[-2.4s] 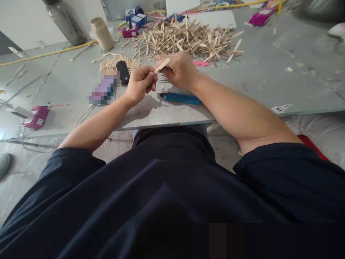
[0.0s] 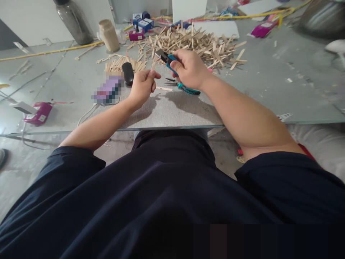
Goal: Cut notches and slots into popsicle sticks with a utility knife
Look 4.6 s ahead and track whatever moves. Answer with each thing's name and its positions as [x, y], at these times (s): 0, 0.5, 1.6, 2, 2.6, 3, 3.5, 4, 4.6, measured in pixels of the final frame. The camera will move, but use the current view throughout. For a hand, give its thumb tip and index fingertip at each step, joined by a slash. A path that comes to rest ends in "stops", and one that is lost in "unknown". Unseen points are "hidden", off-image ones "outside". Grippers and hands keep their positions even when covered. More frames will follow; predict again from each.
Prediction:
blue utility knife: [174, 63] [172, 68] [177, 70] [181, 66] [180, 69] [175, 74] [174, 74] [174, 79] [176, 100]
slotted wooden popsicle stick: [154, 68] [153, 68] [157, 72] [159, 72] [159, 73] [157, 72] [157, 73] [144, 62] [153, 64]
left hand: [155, 67]/[158, 79] [156, 67]/[158, 79] [159, 73]/[161, 84] [158, 75]/[163, 85] [160, 76]/[163, 86] [159, 75]/[162, 86] [159, 76]/[162, 87] [147, 62]/[146, 77] [152, 69]/[154, 81]
right hand: [162, 65]/[172, 68] [161, 71]/[165, 70] [170, 74]/[170, 72] [177, 70]/[175, 69] [175, 72]/[175, 71] [168, 76]/[170, 75] [169, 77]/[168, 77] [164, 88]/[168, 81] [166, 88]/[168, 89]

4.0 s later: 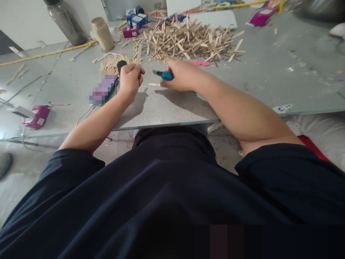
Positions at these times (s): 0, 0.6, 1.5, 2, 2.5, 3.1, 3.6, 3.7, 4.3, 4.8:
blue utility knife: [169, 76] [172, 97] stops
slotted wooden popsicle stick: [139, 59] [147, 61] [145, 61] [147, 63] [158, 68] [163, 65] [162, 68] [161, 66] [156, 71] [153, 75]
slotted wooden popsicle stick: [156, 85] [157, 85] [153, 66] [156, 69] [153, 67] [158, 74] [156, 77] [158, 77] [166, 65] [155, 62]
left hand: [141, 59]/[142, 74] [146, 66]/[149, 78] [143, 70]/[147, 78] [145, 73]/[148, 81] [154, 76]/[155, 85] [154, 74]/[157, 82] [154, 75]/[156, 82] [154, 75]/[156, 82] [147, 73]/[148, 79] [151, 72]/[153, 78]
right hand: [161, 85]/[164, 77] [162, 85]/[164, 86] [152, 73]/[164, 74] [156, 76]/[164, 76] [154, 74]/[162, 75] [154, 72]/[159, 71] [153, 85]/[157, 66] [153, 83]/[155, 65] [157, 66]/[166, 71] [148, 72]/[159, 73]

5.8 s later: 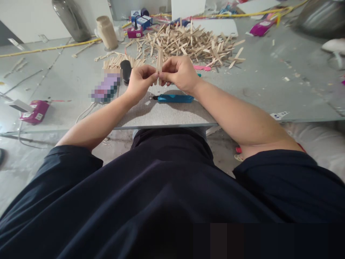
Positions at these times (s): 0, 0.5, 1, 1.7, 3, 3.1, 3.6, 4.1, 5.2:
slotted wooden popsicle stick: [158, 65] [157, 66] [157, 66] [156, 66] [160, 71] [159, 71] [161, 67] [163, 72] [144, 92]
slotted wooden popsicle stick: [161, 65] [160, 66] [161, 66] [160, 66] [167, 68] [168, 68] [157, 71] [159, 78] [145, 95]
left hand: [157, 75]/[155, 78] [158, 77]/[156, 79] [159, 77]/[156, 79] [157, 76]/[155, 79] [154, 81]/[152, 82] [154, 81]/[152, 82] [164, 74]/[157, 76] [166, 80]/[153, 81] [147, 94]/[145, 103]
right hand: [151, 74]/[162, 74] [151, 76]/[162, 76] [151, 75]/[162, 76] [154, 73]/[164, 73] [163, 70]/[168, 72] [162, 72]/[166, 74] [158, 71]/[163, 74] [163, 78]/[166, 78] [161, 102]/[161, 100]

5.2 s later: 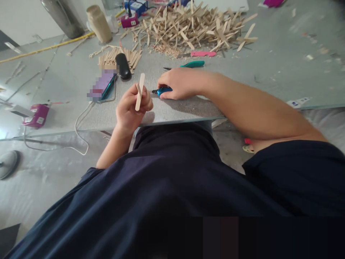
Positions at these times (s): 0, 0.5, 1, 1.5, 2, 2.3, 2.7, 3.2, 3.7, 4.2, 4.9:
blue utility knife: [168, 91] [174, 115] [174, 121] [181, 98] [200, 94] [191, 103] [179, 117] [174, 117] [167, 117] [172, 118] [177, 119]
slotted wooden popsicle stick: [140, 89] [143, 104] [147, 106] [155, 111] [162, 102] [159, 100] [164, 102] [163, 102] [160, 103] [161, 105] [160, 113]
slotted wooden popsicle stick: [140, 92] [144, 104] [147, 107] [151, 115] [164, 102] [163, 100] [165, 104] [166, 102] [165, 100] [167, 101] [166, 106]
left hand: [142, 91]/[142, 100] [141, 92]/[141, 108] [144, 103]/[146, 115] [149, 110]/[152, 112] [160, 105]/[158, 111] [157, 99]/[156, 109] [162, 103]/[159, 111] [162, 105]/[159, 109] [162, 105]/[159, 112] [162, 106]/[160, 116] [163, 115]/[157, 124]
right hand: [160, 97]/[160, 95] [161, 119]/[156, 119] [162, 123]/[158, 121] [151, 94]/[168, 104] [172, 90]/[177, 91] unknown

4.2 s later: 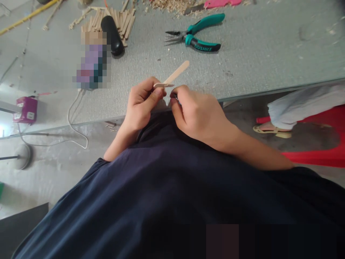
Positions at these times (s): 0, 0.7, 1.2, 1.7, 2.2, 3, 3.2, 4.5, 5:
blue utility knife: [177, 101] [181, 102] [184, 114] [202, 118] [188, 123] [188, 123] [187, 122] [210, 120] [220, 109]
slotted wooden popsicle stick: [164, 86] [163, 96] [164, 111] [165, 110] [168, 112] [169, 114] [168, 114] [168, 113] [189, 110]
slotted wooden popsicle stick: [171, 78] [171, 86] [173, 97] [170, 102] [173, 106] [173, 108] [173, 108] [173, 104] [157, 98]
left hand: [165, 86]/[163, 100] [167, 99]/[160, 110] [172, 115]/[164, 122] [170, 110]/[162, 128] [171, 114]/[163, 130] [172, 113]/[162, 130] [173, 114]/[162, 131] [171, 109]/[161, 132] [162, 97]/[154, 123]
right hand: [175, 102]/[171, 102] [171, 102]/[176, 105] [171, 110]/[180, 114] [189, 122]/[185, 117] [179, 128]/[182, 128] [178, 126]/[185, 128] [176, 127]/[185, 129] [181, 125]/[188, 121] [191, 114]/[204, 118]

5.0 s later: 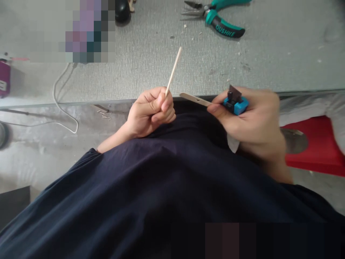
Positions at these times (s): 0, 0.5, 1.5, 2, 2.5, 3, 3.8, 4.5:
blue utility knife: [236, 103] [242, 65] [208, 115] [207, 116] [220, 109] [202, 114] [198, 124] [199, 114]
slotted wooden popsicle stick: [199, 101] [210, 65] [213, 64] stops
slotted wooden popsicle stick: [170, 81] [178, 83] [189, 93] [189, 98] [188, 97] [192, 102] [187, 116] [188, 102]
left hand: [178, 80]/[160, 111] [183, 92]/[177, 108] [197, 110]/[189, 107] [192, 113]/[182, 111] [191, 110]/[178, 110] [194, 117]/[182, 114] [192, 138]/[175, 127] [197, 122]/[176, 113]
right hand: [202, 105]/[214, 112] [204, 76]/[225, 70] [183, 115]/[185, 114] [201, 130]/[197, 118] [195, 126]/[197, 110] [189, 124]/[196, 115] [186, 134]/[189, 125] [183, 126]/[193, 112]

